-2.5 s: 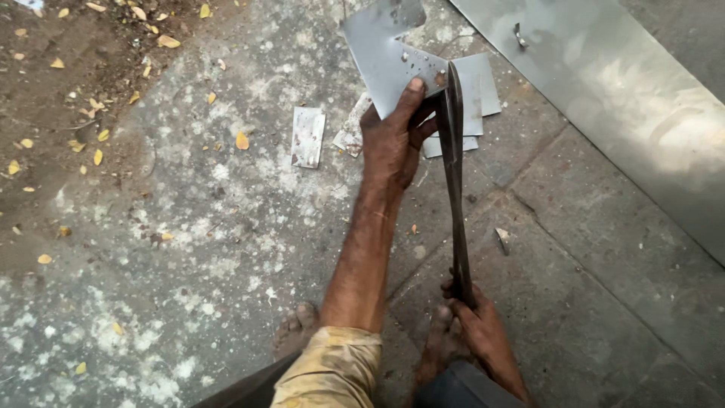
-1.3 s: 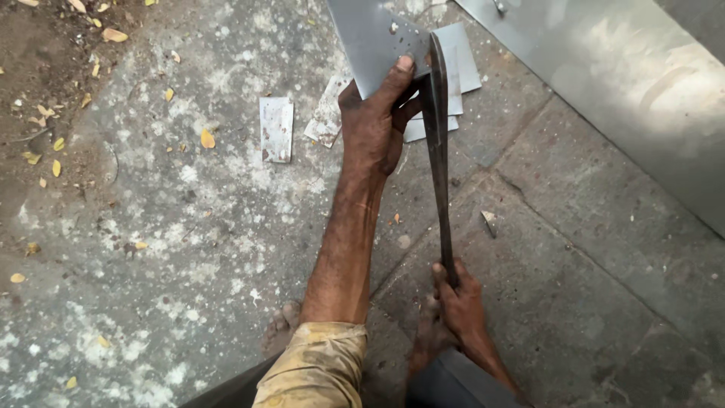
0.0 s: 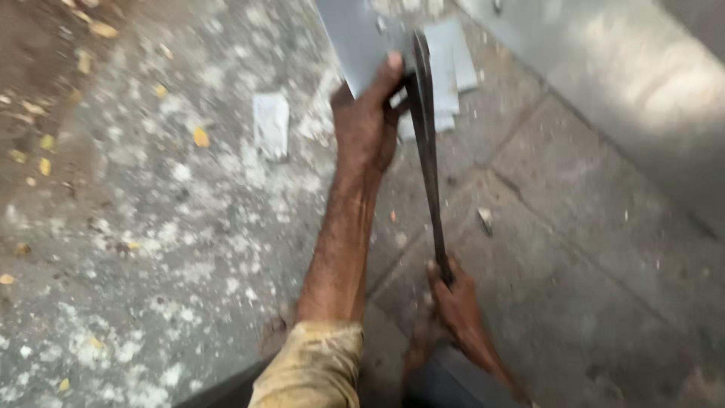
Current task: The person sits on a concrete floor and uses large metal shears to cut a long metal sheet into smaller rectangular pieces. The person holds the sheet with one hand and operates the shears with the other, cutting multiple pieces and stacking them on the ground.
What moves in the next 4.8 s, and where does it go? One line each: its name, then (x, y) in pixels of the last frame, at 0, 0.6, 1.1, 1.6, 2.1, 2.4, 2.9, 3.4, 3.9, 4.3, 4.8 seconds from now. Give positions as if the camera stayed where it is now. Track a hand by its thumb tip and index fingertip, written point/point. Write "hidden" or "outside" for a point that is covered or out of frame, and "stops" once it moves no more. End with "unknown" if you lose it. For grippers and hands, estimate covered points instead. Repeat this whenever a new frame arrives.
large metal shears: (431, 164) (433, 197) (433, 197) (433, 197) (444, 170) (438, 174) (441, 171) (440, 167) (448, 164) (451, 165) (445, 162)
rust-spotted notched metal piece: (362, 40) (531, 79) (599, 213) (562, 206) (380, 107) (378, 101) (394, 100) (396, 102) (387, 103) (394, 93) (393, 95)
left hand: (394, 61)/(394, 52) (486, 123)/(489, 102) (529, 201)/(513, 166) (499, 183)/(485, 164) (344, 64)/(358, 68) (363, 51)/(375, 59) (380, 49)/(383, 63) (387, 48)/(389, 67) (387, 48)/(392, 64) (396, 40)/(398, 56) (390, 36)/(391, 56)
right hand: (432, 267)/(435, 265) (505, 219)/(506, 198) (573, 223)/(565, 213) (531, 226)/(537, 215) (470, 270)/(470, 248) (466, 284)/(469, 260) (459, 279)/(455, 254) (448, 260)/(453, 262) (449, 269)/(449, 261) (452, 277)/(448, 255) (444, 261)/(447, 264)

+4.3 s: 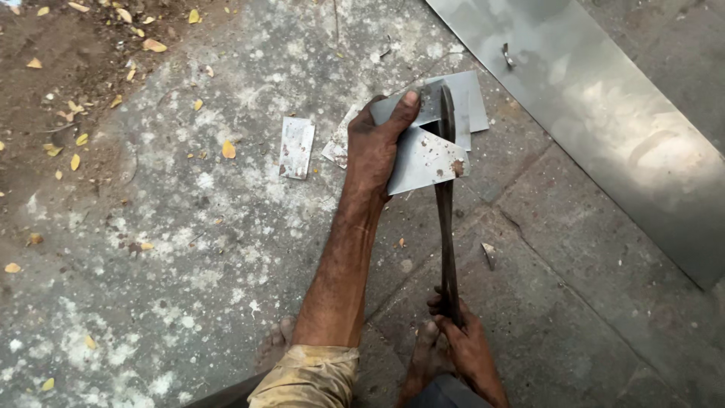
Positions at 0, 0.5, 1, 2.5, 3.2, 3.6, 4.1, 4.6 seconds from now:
large metal shears: (445, 209) (439, 206) (434, 227) (431, 232) (431, 232) (448, 214) (463, 219) (469, 225)
rust-spotted notched metal piece: (417, 144) (422, 143) (390, 117) (345, 172) (373, 209) stops
clean grey metal square: (455, 117) (455, 117) (455, 117) (455, 117) (411, 137) (372, 81) (439, 95) (444, 104)
left hand: (413, 99)/(411, 110) (409, 95)/(406, 110) (371, 76)/(383, 84) (337, 136)/(306, 121) (423, 150)/(407, 131) (379, 104)/(362, 86) (446, 124)/(432, 91) (450, 130)/(435, 100)
right hand: (439, 316)/(436, 295) (432, 299)/(434, 303) (439, 322)/(442, 301) (454, 163)/(495, 142) (482, 234)/(486, 228) (460, 298)/(460, 272) (474, 331)/(476, 304) (478, 344)/(497, 316)

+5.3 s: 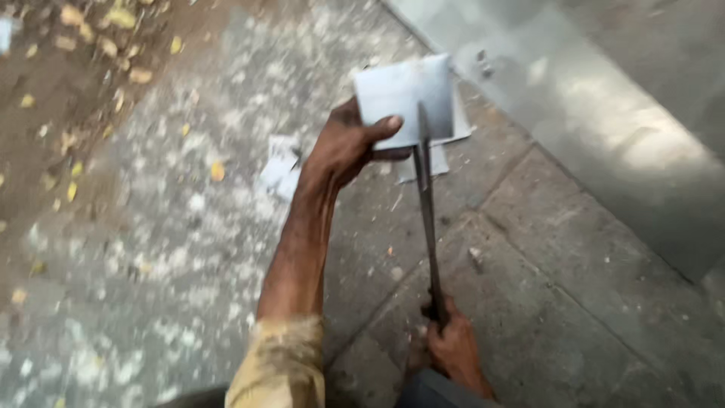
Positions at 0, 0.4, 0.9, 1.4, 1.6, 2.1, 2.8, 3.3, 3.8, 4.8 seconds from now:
large metal shears: (429, 218) (424, 214) (425, 205) (429, 213) (421, 214) (417, 212) (417, 202) (411, 199) (409, 191) (411, 186)
clean grey metal square: (404, 102) (399, 99) (404, 106) (390, 92) (382, 86) (382, 88) (396, 82) (387, 97) (392, 95) (392, 89)
left hand: (395, 115)/(381, 86) (396, 120)/(381, 90) (398, 125)/(389, 94) (375, 109)/(377, 96) (369, 115)/(364, 101) (377, 121)/(370, 107) (391, 118)/(378, 101) (382, 124)/(374, 108) (388, 126)/(380, 114) (383, 123)/(373, 110)
right hand: (431, 316)/(432, 284) (428, 312)/(430, 295) (423, 295)/(427, 295) (433, 316)/(428, 298) (435, 322)/(425, 299) (428, 325)/(423, 298) (413, 292)/(419, 300) (420, 303)/(418, 284) (407, 274)/(414, 279) (409, 271)/(416, 283)

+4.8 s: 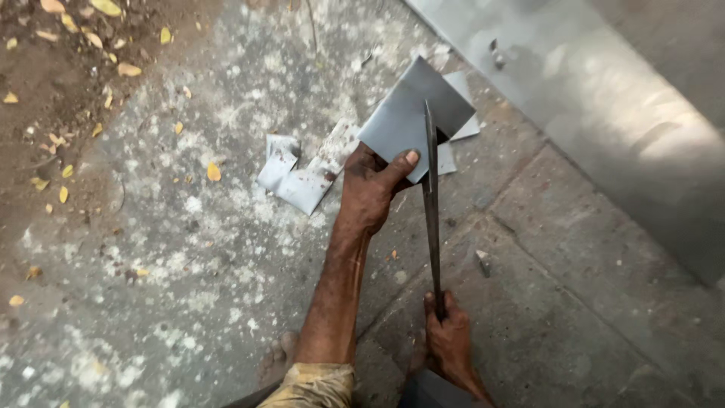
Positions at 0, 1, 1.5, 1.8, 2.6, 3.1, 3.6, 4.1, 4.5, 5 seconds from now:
large metal shears: (432, 213) (464, 282) (464, 282) (443, 243) (436, 248) (437, 234) (444, 240) (452, 240) (444, 237) (457, 221)
clean grey metal square: (416, 118) (500, 234) (424, 187) (363, 164) (353, 153) (361, 145) (447, 76) (486, 86) (462, 81) (355, 68)
left hand: (414, 161)/(399, 143) (476, 260)/(477, 225) (426, 217)/(418, 197) (371, 180)/(385, 172) (361, 179)/(392, 165) (364, 173)/(390, 163) (426, 89)/(433, 97) (464, 102)/(452, 120) (451, 100)/(431, 94) (370, 100)/(374, 97)
right hand: (429, 297)/(434, 307) (503, 272)/(508, 265) (497, 298)/(507, 277) (441, 308)/(449, 290) (440, 330)/(436, 313) (433, 314)/(435, 317) (444, 335)/(440, 308) (442, 330)/(439, 319) (441, 318)/(443, 316) (447, 309)/(446, 300)

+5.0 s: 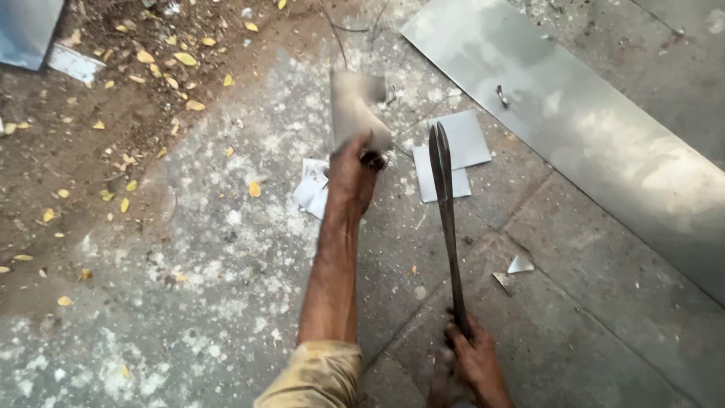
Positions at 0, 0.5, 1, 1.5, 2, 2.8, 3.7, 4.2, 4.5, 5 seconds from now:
large metal shears: (449, 230) (417, 221) (415, 212) (428, 217) (425, 216) (420, 215) (418, 226) (409, 221) (440, 243) (440, 243)
clean grey metal square: (357, 108) (348, 140) (351, 141) (360, 119) (365, 116) (370, 108) (363, 115) (341, 96) (393, 100) (514, 258)
left hand: (369, 130)/(374, 130) (373, 149)/(376, 143) (378, 148)/(374, 144) (383, 142)/(385, 137) (390, 142)/(391, 138) (394, 139)/(393, 133) (390, 143)/(389, 140) (365, 121)/(367, 115) (409, 139)/(418, 136) (522, 261)/(500, 225)
right hand: (451, 326)/(451, 319) (438, 324)/(435, 311) (433, 308)/(433, 303) (437, 320)/(436, 312) (434, 315)/(434, 305) (425, 303)/(428, 310) (427, 316)/(429, 317) (427, 330)/(428, 311) (450, 285)/(454, 268) (539, 264)/(539, 254)

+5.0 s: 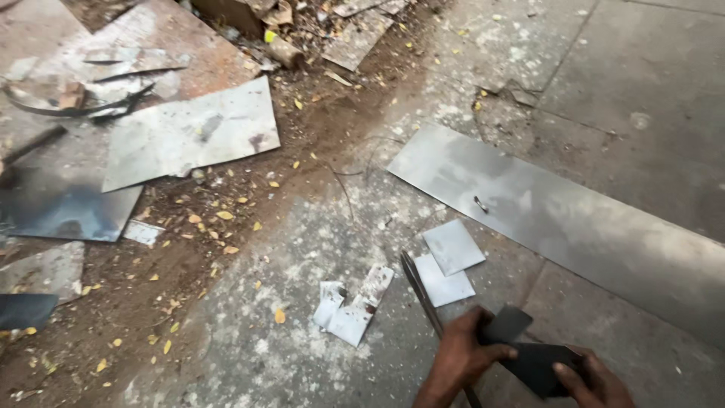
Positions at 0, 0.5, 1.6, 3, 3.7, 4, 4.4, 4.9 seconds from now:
large metal shears: (439, 334) (439, 334) (423, 339) (428, 345) (463, 332) (442, 334) (435, 329) (422, 322)
clean grey metal square: (526, 354) (494, 342) (373, 287) (380, 295) (426, 303) (381, 281) (374, 278) (372, 279)
left hand: (513, 349)/(490, 321) (475, 334)/(458, 323) (361, 264)/(367, 265) (374, 270)/(381, 273) (417, 281)/(423, 283) (372, 257)/(379, 261) (365, 251)/(373, 257) (364, 253)/(368, 258)
right hand: (562, 360)/(562, 350) (517, 355)/(532, 352) outside outside (426, 383)/(430, 369) outside outside outside

